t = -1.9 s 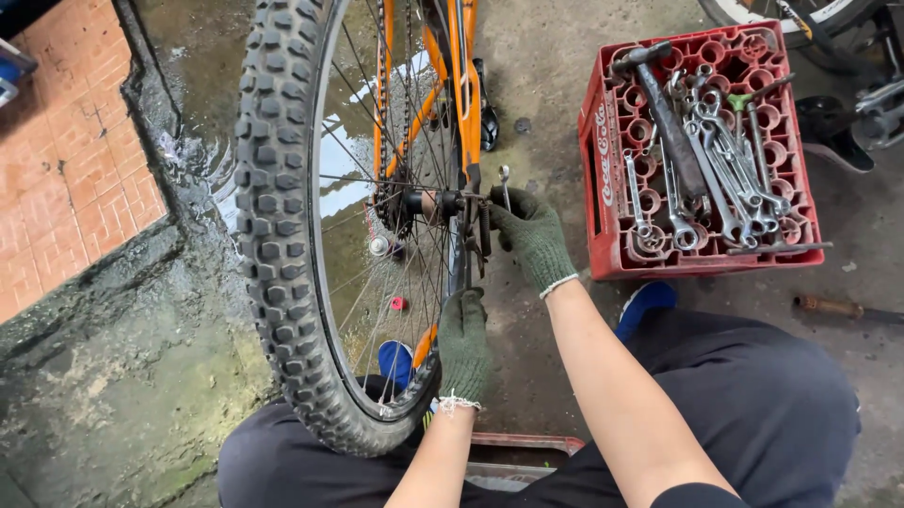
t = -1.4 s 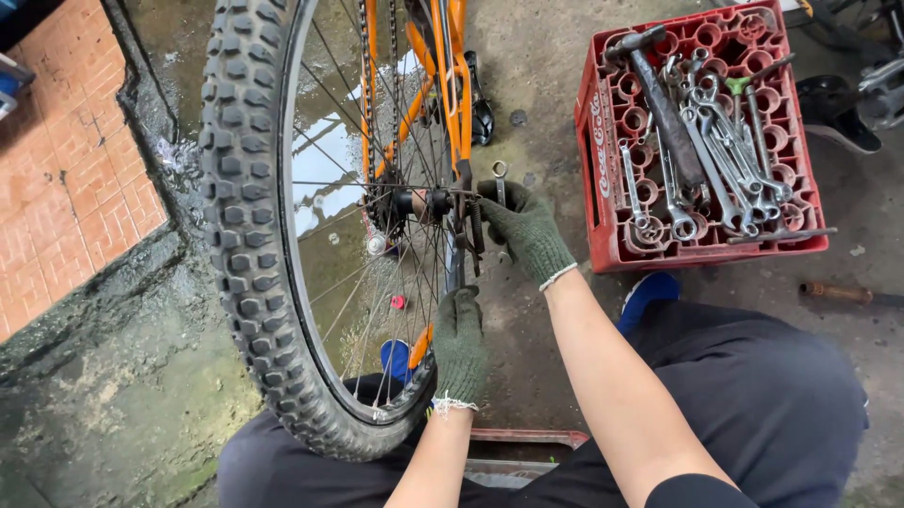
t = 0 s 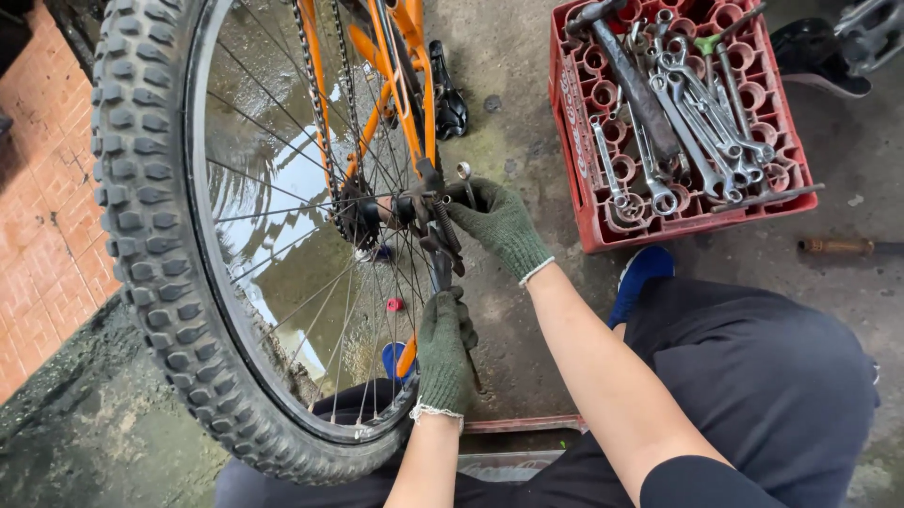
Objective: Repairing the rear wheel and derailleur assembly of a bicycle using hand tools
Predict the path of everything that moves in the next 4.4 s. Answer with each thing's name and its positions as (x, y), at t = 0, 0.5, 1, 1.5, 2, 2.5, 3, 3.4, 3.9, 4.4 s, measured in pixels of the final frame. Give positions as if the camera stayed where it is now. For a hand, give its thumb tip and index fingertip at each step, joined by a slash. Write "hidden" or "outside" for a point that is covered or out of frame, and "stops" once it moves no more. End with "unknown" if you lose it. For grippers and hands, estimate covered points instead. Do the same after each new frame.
small silver combination wrench: (469, 190) (449, 194) (463, 195) (481, 210) (486, 213) (494, 208) stops
left hand: (440, 296)/(457, 293) (441, 294)/(456, 294) (445, 294)/(459, 289) (450, 297)/(463, 291) (452, 300)/(467, 294) (450, 298)/(467, 305) (454, 299)/(468, 296) (457, 296)/(470, 303) stops

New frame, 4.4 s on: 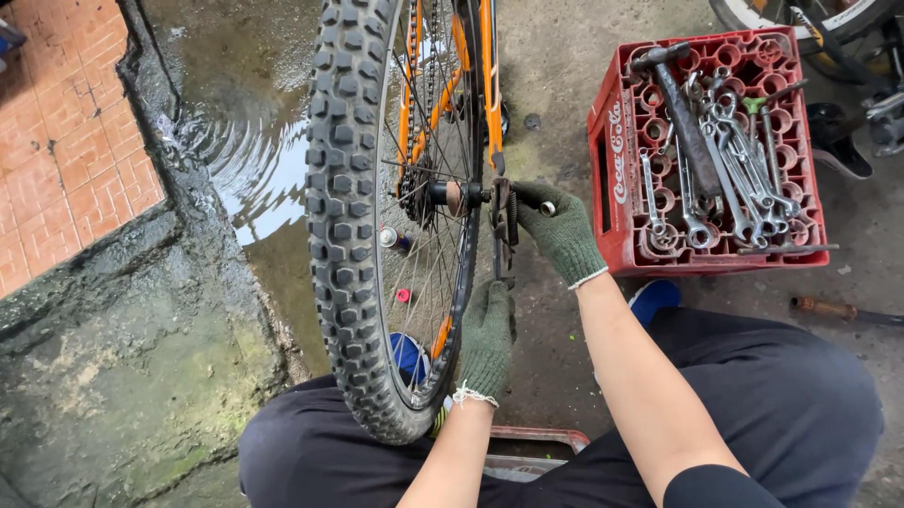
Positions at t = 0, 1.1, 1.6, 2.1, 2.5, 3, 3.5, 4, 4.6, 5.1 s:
small silver combination wrench: (547, 209) (551, 243) (552, 245) (543, 242) (543, 236) (548, 236) (552, 255) (550, 249) (555, 234) (564, 255)
left hand: (496, 285)/(502, 281) (494, 283)/(511, 283) stops
right hand: (508, 207)/(512, 190) (518, 185)/(524, 185) (518, 193)/(524, 195) (514, 188)/(519, 192) (514, 193)/(521, 189) (522, 189)/(523, 184) (518, 194)/(535, 196) (518, 198)/(523, 203) (521, 171)/(529, 176) (517, 188)/(527, 202)

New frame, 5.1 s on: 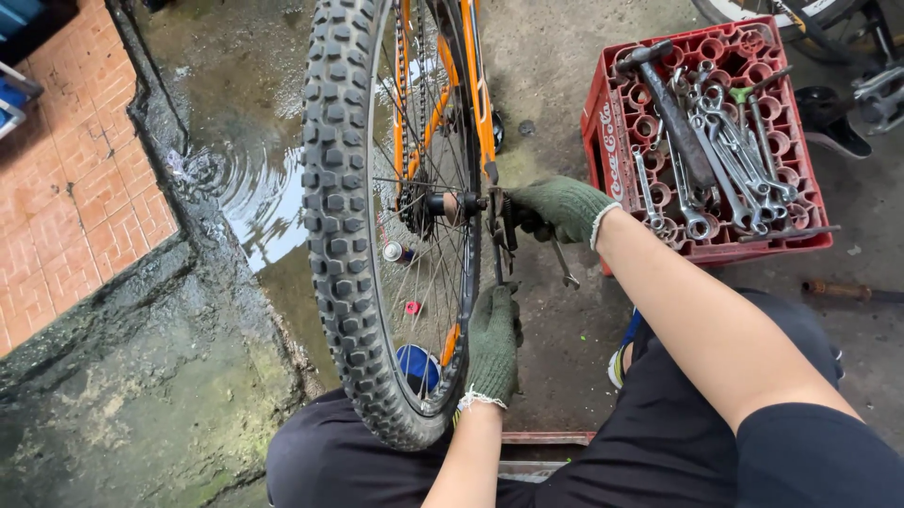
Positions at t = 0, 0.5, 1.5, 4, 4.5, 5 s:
small silver combination wrench: (558, 254) (552, 238) (550, 237) hidden (552, 220) hidden
left hand: (498, 289)/(515, 288) (500, 290)/(516, 290) (497, 286)/(511, 287) (471, 310)/(483, 307) (489, 276)/(504, 271) (483, 290)/(501, 290)
right hand: (506, 192)/(518, 205) (509, 189)/(510, 186) (504, 189)/(497, 176) (536, 216)/(534, 222) (509, 178)/(505, 166) (496, 216)/(494, 198)

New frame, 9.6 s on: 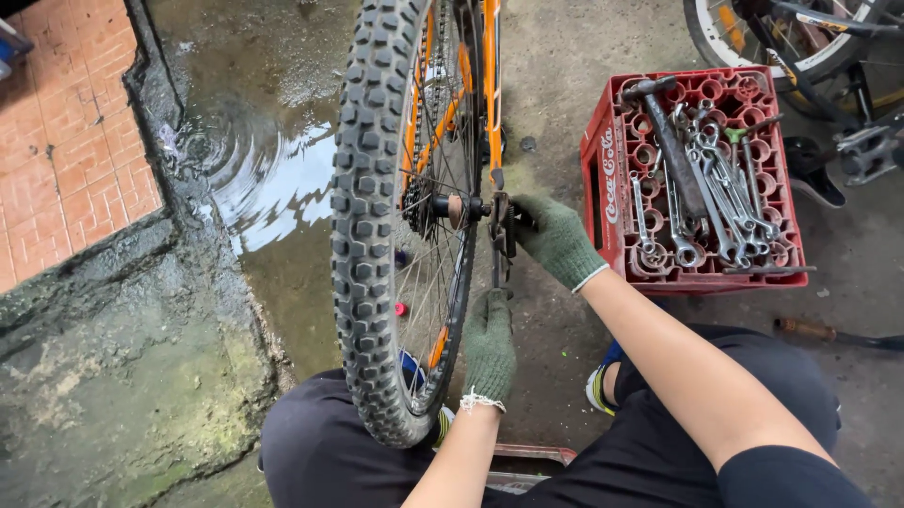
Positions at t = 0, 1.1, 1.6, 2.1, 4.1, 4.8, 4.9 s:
small silver combination wrench: hidden hidden (548, 266) hidden (596, 341) (512, 219) (511, 217)
left hand: (500, 295)/(494, 291) (497, 291)/(511, 295) (497, 290)/(510, 298) (500, 289)/(510, 299) (495, 298)/(510, 295) (489, 291)/(502, 288) (488, 291)/(501, 288)
right hand: (512, 224)/(510, 202) (513, 222)/(512, 206) (512, 222)/(511, 211) (511, 218)/(510, 206) (594, 356)/(581, 364) (516, 240)/(516, 209) (513, 236)/(512, 207)

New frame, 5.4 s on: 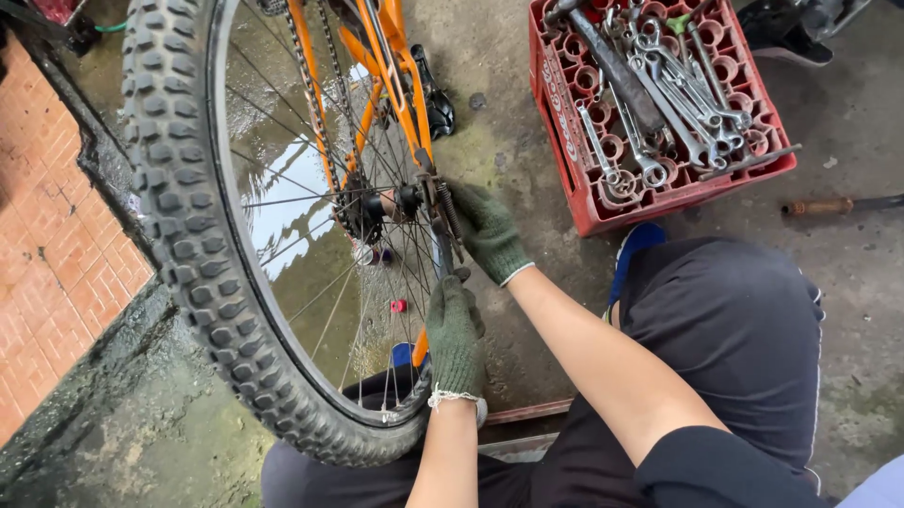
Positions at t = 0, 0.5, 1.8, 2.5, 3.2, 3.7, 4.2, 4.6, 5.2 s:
small silver combination wrench: hidden hidden hidden (475, 245) (464, 201) (462, 209) (469, 222) (475, 234) (484, 251)
right hand: (448, 208)/(441, 178) (448, 203)/(442, 181) (446, 203)/(439, 183) (444, 222)/(444, 199) (471, 211)/(468, 193) (466, 217)/(460, 201) (460, 224)/(453, 198) (452, 224)/(446, 200) (451, 220)/(450, 179)

